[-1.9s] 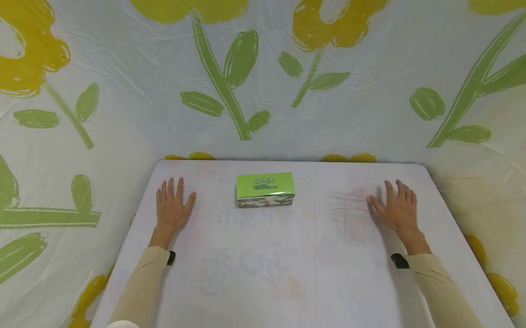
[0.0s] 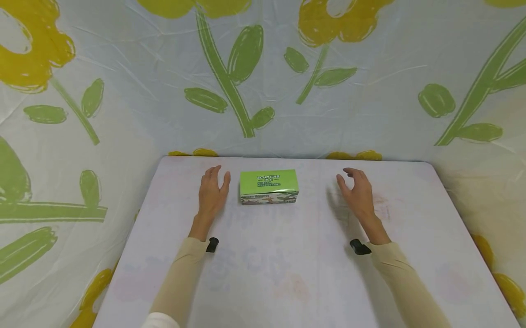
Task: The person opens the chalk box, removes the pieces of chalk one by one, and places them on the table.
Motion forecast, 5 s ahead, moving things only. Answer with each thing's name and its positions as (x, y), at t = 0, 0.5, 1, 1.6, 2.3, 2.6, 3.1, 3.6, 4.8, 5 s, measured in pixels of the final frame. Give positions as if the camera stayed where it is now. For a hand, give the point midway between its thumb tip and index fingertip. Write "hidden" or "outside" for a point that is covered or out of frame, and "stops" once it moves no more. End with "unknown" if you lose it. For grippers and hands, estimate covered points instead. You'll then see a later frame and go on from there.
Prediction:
green cardboard chalk box: (269, 187) (269, 187) (269, 187) (269, 187) (272, 189) (273, 190) (273, 193) (275, 197) stops
left hand: (233, 170) (242, 171) (249, 174) (252, 176) (255, 179) (255, 181) (259, 186) (262, 196) stops
right hand: (350, 173) (339, 173) (327, 174) (311, 177) (308, 182) (308, 183) (310, 188) (313, 191) (290, 199) (290, 198)

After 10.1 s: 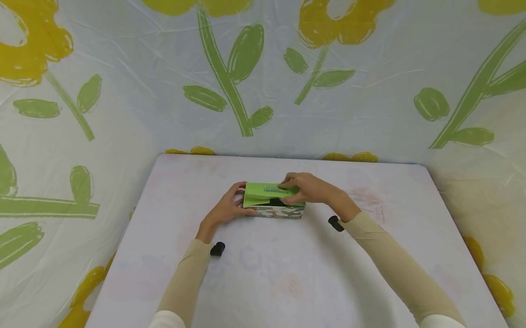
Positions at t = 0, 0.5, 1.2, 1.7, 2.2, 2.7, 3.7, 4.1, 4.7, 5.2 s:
right hand: (289, 195) (290, 190) (310, 186) (311, 178) (308, 173) (307, 177) (308, 178) (310, 183) (308, 198) (307, 200)

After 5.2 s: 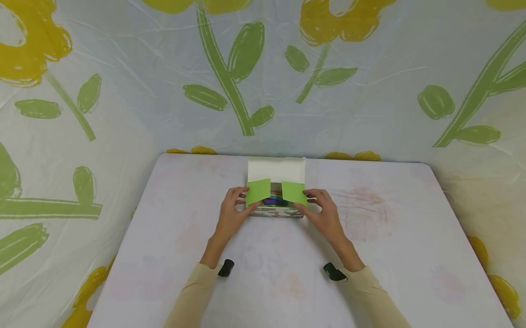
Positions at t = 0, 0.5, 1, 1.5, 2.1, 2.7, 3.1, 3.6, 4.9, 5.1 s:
left hand: (263, 197) (260, 199) (254, 201) (252, 204) (253, 206) (255, 206) (257, 207) (268, 207) stops
right hand: (308, 200) (314, 202) (321, 205) (322, 207) (321, 208) (318, 208) (321, 209) (310, 209) (283, 194) (283, 195)

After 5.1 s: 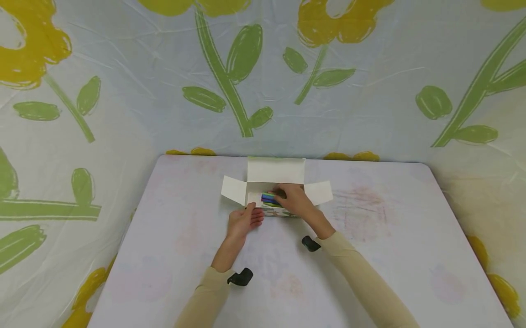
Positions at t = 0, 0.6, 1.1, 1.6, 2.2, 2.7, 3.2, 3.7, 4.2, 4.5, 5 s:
pink chalk stick: hidden hidden (273, 197) (278, 195) (296, 185) (320, 173) (340, 175) (345, 188) (346, 200) stops
right hand: (282, 195) (285, 200) (285, 203) (284, 197) (303, 179) (329, 169) (350, 171) (354, 184) (356, 196) (356, 197) (354, 183)

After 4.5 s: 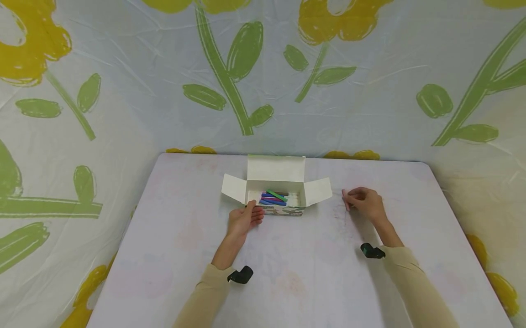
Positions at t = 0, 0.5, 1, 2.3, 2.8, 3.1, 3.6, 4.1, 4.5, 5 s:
green chalk stick: (277, 195) (277, 195) (277, 195) (277, 195) (277, 196) (274, 198) (275, 196) (285, 188) (300, 180) (326, 172)
right hand: (356, 196) (355, 182) (342, 169) (288, 193) (285, 198) (284, 198) (283, 197) (293, 188) (309, 180) (336, 172)

